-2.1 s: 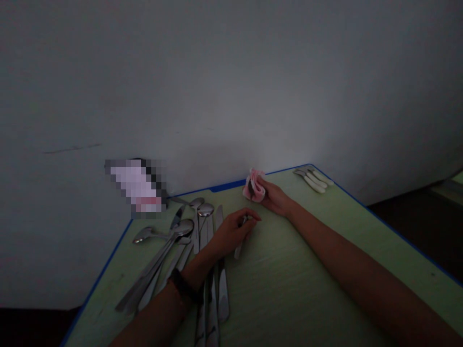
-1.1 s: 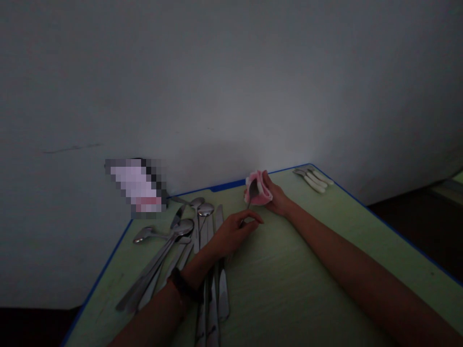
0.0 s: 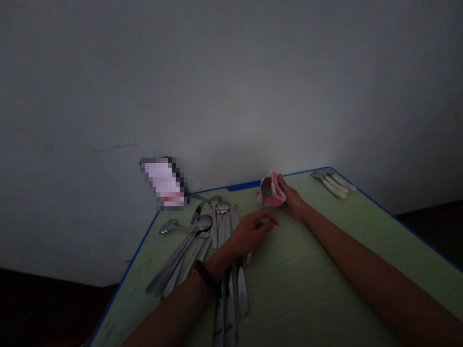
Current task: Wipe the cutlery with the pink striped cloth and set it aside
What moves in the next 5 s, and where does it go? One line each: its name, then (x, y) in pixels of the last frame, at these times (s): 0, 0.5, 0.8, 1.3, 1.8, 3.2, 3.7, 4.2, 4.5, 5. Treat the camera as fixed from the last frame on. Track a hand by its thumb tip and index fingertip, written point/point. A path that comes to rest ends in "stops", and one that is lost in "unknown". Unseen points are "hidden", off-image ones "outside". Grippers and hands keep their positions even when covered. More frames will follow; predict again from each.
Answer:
pink striped cloth: (273, 191) (271, 191) (276, 189) (280, 184) (286, 181) hidden hidden hidden (267, 193) (265, 192)
long steel spoon: (258, 220) (260, 220) (261, 217) (270, 210) (269, 203) (271, 208) (270, 210) (274, 209) (268, 196) (270, 186)
left hand: (272, 224)/(276, 225) (274, 225)/(278, 227) (274, 225)/(278, 226) (277, 229)/(281, 227) (268, 213)/(273, 216) (269, 218)/(261, 238) (272, 220)/(263, 241) (268, 219)/(260, 239) (266, 212)/(261, 231) (266, 211)/(263, 230)
right hand: (278, 175)/(263, 186) (271, 185)/(264, 192) (281, 174)/(269, 182) (282, 175)/(280, 178) (289, 171)/(287, 175) unknown

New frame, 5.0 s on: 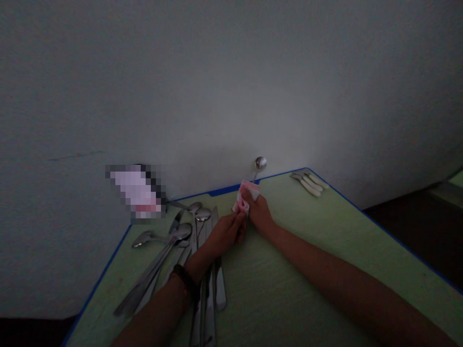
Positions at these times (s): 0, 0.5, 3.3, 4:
pink striped cloth: (245, 197) (256, 192) (258, 211) (261, 224)
long steel spoon: (250, 190) (252, 207) hidden (298, 182)
left hand: (246, 215)/(244, 234) (249, 227)/(245, 248) (243, 215)/(240, 220) (247, 220)/(241, 227)
right hand: (245, 190)/(243, 202) (260, 182)/(254, 187) unknown

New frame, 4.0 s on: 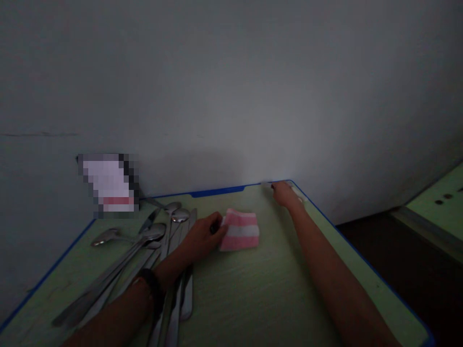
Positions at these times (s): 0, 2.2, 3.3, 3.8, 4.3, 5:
pink striped cloth: (240, 231) (242, 233) (226, 208) (227, 205) (226, 204) (239, 193)
long steel spoon: (281, 193) (284, 200) stops
long steel spoon: (175, 240) (175, 240) (175, 240) (175, 240) (174, 246) (205, 219)
left hand: (226, 226)/(220, 232) (228, 229)/(221, 234) (187, 207)/(178, 214) unknown
right hand: (275, 192)/(269, 191) (280, 200)/(279, 203) (226, 204)/(225, 205) (230, 201)/(228, 202) (231, 200)/(230, 201) (241, 194)/(242, 189)

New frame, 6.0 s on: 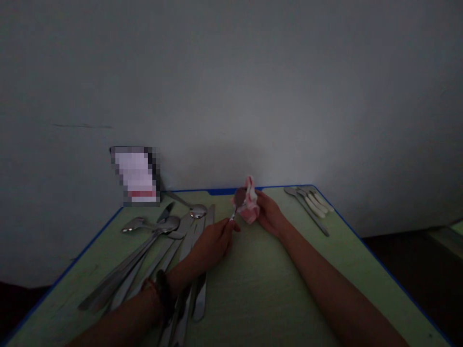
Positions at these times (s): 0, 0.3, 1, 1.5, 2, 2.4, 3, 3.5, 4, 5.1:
long steel spoon: (231, 222) (234, 227) (238, 228) (238, 226) (240, 224) (237, 224) (239, 227) (239, 227) (238, 227) (241, 224)
left hand: (235, 222)/(239, 232) (236, 230)/(239, 237) (239, 236)/(241, 228) (240, 234)/(239, 238) (239, 233)/(241, 232) (238, 233)/(240, 221) (238, 234)/(241, 219) (238, 235)/(242, 219) (238, 234)/(241, 220) (239, 233)/(245, 220)
right hand: (254, 196)/(249, 190) (245, 210)/(243, 201) (261, 197)/(254, 191) (252, 199)/(249, 197) (259, 193)/(257, 189) (259, 198)/(257, 196) (255, 194)/(251, 196) (253, 200)/(250, 195) (252, 202)/(250, 196) (261, 189)/(249, 197)

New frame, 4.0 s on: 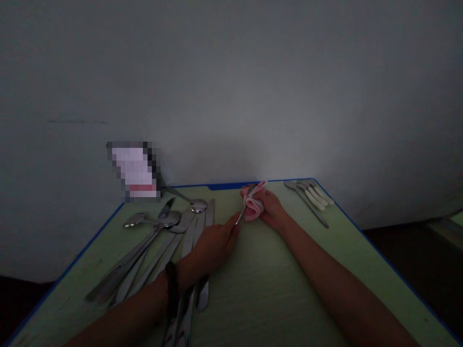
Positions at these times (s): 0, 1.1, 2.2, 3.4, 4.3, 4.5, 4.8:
pink striped cloth: (253, 201) (256, 195) (254, 190) (247, 199) (250, 197) (256, 194) (255, 195)
long steel spoon: (238, 221) (241, 217) (239, 213) (239, 211) (240, 212) (246, 214) (245, 208)
left hand: (238, 227)/(241, 213) (239, 227)/(245, 213) (238, 222)/(243, 219) (239, 220)/(242, 226) (240, 222)/(242, 230) (241, 228)/(245, 232) (239, 226)/(240, 233)
right hand: (252, 196)/(250, 190) (260, 183)/(249, 191) (255, 187)/(253, 185) (252, 187)/(239, 196) (254, 186)/(243, 195) (259, 184)/(251, 189) (258, 184)/(248, 191)

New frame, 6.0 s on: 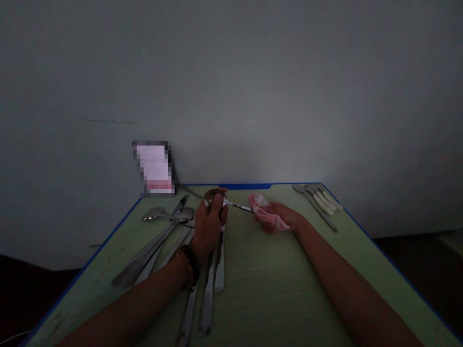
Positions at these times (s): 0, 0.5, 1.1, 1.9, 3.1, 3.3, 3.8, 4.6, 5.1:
pink striped cloth: (268, 214) (264, 217) (266, 216) (263, 218) (262, 215) (262, 215) (262, 215) (260, 214) (255, 216)
long steel spoon: (239, 206) (245, 212) (248, 211) (263, 219) (260, 214) (260, 214) (261, 215) (237, 205) (255, 220)
left hand: (223, 195)/(226, 194) (234, 199)/(236, 200) (241, 205)/(234, 198) (244, 208)/(246, 198) (240, 203)/(240, 195) (241, 204)/(241, 196) (242, 205)/(241, 195) (215, 192)/(217, 188) (243, 208)/(237, 200)
right hand: (261, 209)/(257, 220) (258, 214)/(255, 224) (262, 211)/(259, 221) (255, 212)/(256, 224) (255, 210)/(255, 219) (256, 211)/(256, 219) (257, 211)/(255, 219) (255, 212)/(252, 222) (247, 217)/(248, 224)

